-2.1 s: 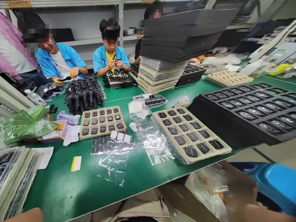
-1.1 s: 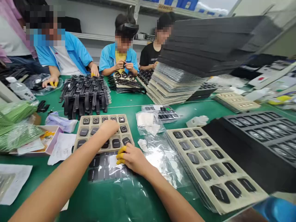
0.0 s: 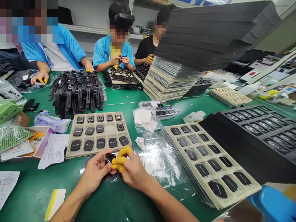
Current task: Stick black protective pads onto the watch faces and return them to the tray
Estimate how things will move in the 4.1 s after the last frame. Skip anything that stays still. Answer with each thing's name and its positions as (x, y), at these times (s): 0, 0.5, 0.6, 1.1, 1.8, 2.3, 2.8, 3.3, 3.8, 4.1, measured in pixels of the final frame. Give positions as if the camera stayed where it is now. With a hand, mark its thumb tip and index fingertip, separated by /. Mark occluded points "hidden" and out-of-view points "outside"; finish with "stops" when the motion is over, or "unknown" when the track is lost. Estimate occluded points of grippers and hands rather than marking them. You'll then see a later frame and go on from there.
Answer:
black square smartwatch body: (110, 158) (108, 156) (110, 157) (108, 162) (110, 160) (105, 153) (105, 154) (108, 163) hidden hidden
small white wiping cloth: (140, 142) (140, 142) (140, 142) (109, 160) (110, 164) (128, 144) (119, 156) (110, 162) (106, 162) (107, 161)
left hand: (115, 163)/(113, 151) (115, 162)/(109, 147) (116, 165)/(111, 150) (116, 168)/(113, 153) (116, 167)/(113, 153) (106, 151)/(104, 146) (111, 156)/(104, 145) (116, 171)/(114, 153) stops
right hand: (120, 161)/(113, 162) (158, 155)/(156, 151) (149, 148)/(147, 142) (112, 160)/(110, 158) (111, 161)/(111, 158) (128, 145)/(130, 138) (119, 152)/(120, 147) (114, 167)/(106, 164) (113, 162)/(110, 159) (112, 161)/(111, 159)

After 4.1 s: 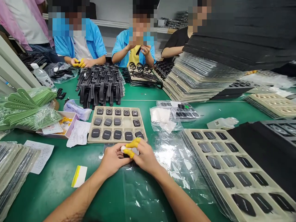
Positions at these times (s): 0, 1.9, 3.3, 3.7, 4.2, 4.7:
black square smartwatch body: hidden (124, 149) (140, 189) (132, 155) (133, 157) (125, 160)
small white wiping cloth: (127, 149) (163, 140) hidden (162, 136) (139, 150) (128, 158)
clear plastic backing sheet with black pads: (140, 183) (167, 197) (133, 168) stops
left hand: (132, 160)/(131, 147) (131, 159)/(126, 142) (142, 214)/(148, 186) (138, 164)/(134, 149) (139, 165)/(135, 151) (137, 168)/(135, 152)
right hand: (130, 151)/(129, 149) (187, 210)/(193, 193) (158, 154)/(147, 142) (163, 135)/(161, 134) (142, 150)/(137, 150) (138, 154)/(137, 153)

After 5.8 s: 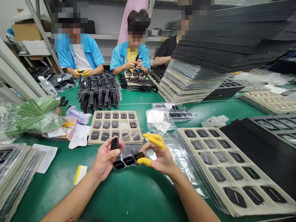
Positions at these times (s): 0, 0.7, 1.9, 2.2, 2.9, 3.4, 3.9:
black square smartwatch body: (114, 144) (122, 152) (123, 152) (123, 151) (127, 157) stops
clear plastic backing sheet with black pads: (129, 154) (137, 156) (131, 178) stops
black protective pad with white lettering: hidden hidden (137, 149) (138, 148) (129, 156) stops
left hand: (119, 149)/(115, 139) (127, 158)/(126, 147) (128, 158)/(125, 146) (128, 157)/(125, 146) (131, 164)/(130, 150) stops
right hand: (141, 159)/(149, 139) (149, 159)/(149, 159) (136, 147)/(140, 139) (137, 146)/(138, 143) (129, 154)/(132, 153) (127, 155)/(131, 154) (127, 156)/(131, 154)

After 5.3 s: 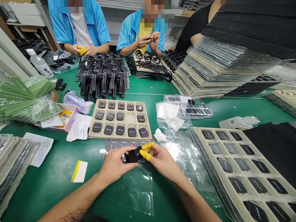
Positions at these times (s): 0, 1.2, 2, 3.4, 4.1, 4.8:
black square smartwatch body: (133, 157) (132, 156) (124, 154) (131, 118) stops
black square smartwatch body: (141, 118) (141, 118) (141, 118) (141, 117) (129, 150) (130, 152)
black protective pad with white lettering: (138, 154) (134, 156) (125, 154) (131, 118) stops
left hand: (136, 164)/(136, 149) (136, 163)/(135, 149) (133, 161)/(133, 147) (130, 155)/(137, 148) (135, 162)/(130, 140) (135, 159)/(132, 145)
right hand: (141, 152)/(143, 150) (135, 157)/(138, 155) (135, 176)/(124, 157) (143, 118)/(144, 115) (130, 155)/(130, 144) (171, 138)/(175, 136)

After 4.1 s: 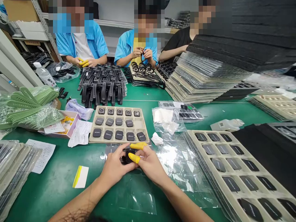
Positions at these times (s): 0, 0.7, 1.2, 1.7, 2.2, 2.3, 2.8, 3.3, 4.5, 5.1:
black square smartwatch body: (129, 154) (130, 156) (127, 159) (131, 158) (131, 157) (131, 158) (129, 161) (132, 159) (132, 158) (133, 161)
small white wiping cloth: (157, 139) (157, 139) (128, 160) (139, 147) (136, 145) (146, 141) (130, 154) (145, 143) stops
black protective pad with white lettering: hidden hidden hidden hidden hidden hidden hidden (147, 155) (138, 158) (134, 161)
left hand: (135, 165)/(130, 144) (135, 163)/(131, 149) (135, 167)/(133, 152) (135, 166)/(133, 153) (135, 166)/(133, 153) (136, 166)/(133, 152) (135, 167)/(133, 156) (135, 164)/(132, 151) (135, 166)/(133, 150) (136, 168)/(135, 152)
right hand: (130, 158)/(130, 148) (168, 142)/(172, 140) (137, 155)/(135, 155) (140, 149)/(141, 149) (139, 150)/(139, 150) (145, 144)/(146, 144) (138, 149)/(138, 149) (141, 156)/(138, 150) (139, 157)/(141, 153) (134, 159)/(137, 155)

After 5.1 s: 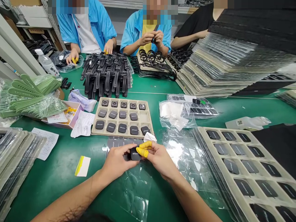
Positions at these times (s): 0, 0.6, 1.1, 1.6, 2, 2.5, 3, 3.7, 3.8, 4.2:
black square smartwatch body: (135, 154) (135, 154) (135, 154) (134, 151) (134, 152) (134, 156) (149, 121) (143, 117) stops
black square smartwatch body: (142, 107) (142, 107) (142, 107) (142, 107) (142, 107) (142, 107) (142, 107) (142, 106) (144, 104) (135, 148)
black protective pad with white lettering: (136, 154) (136, 154) (135, 154) (134, 151) (134, 152) (134, 155) (149, 121) (143, 117) stops
left hand: (137, 161)/(137, 145) (136, 161)/(138, 146) (137, 161)/(136, 146) (139, 162)/(135, 145) (138, 160)/(136, 145) (139, 164)/(139, 149) (134, 153)/(136, 140) (134, 153)/(136, 145) (134, 152)/(134, 142) (138, 158)/(131, 136)
right hand: (136, 153)/(139, 149) (136, 153)/(139, 149) (140, 147)/(145, 146) (139, 158)/(132, 141) (144, 148)/(141, 136) (132, 152)/(136, 140) (149, 118)/(149, 117) (141, 108)/(142, 103) (142, 108)/(144, 105) (133, 150)/(134, 143)

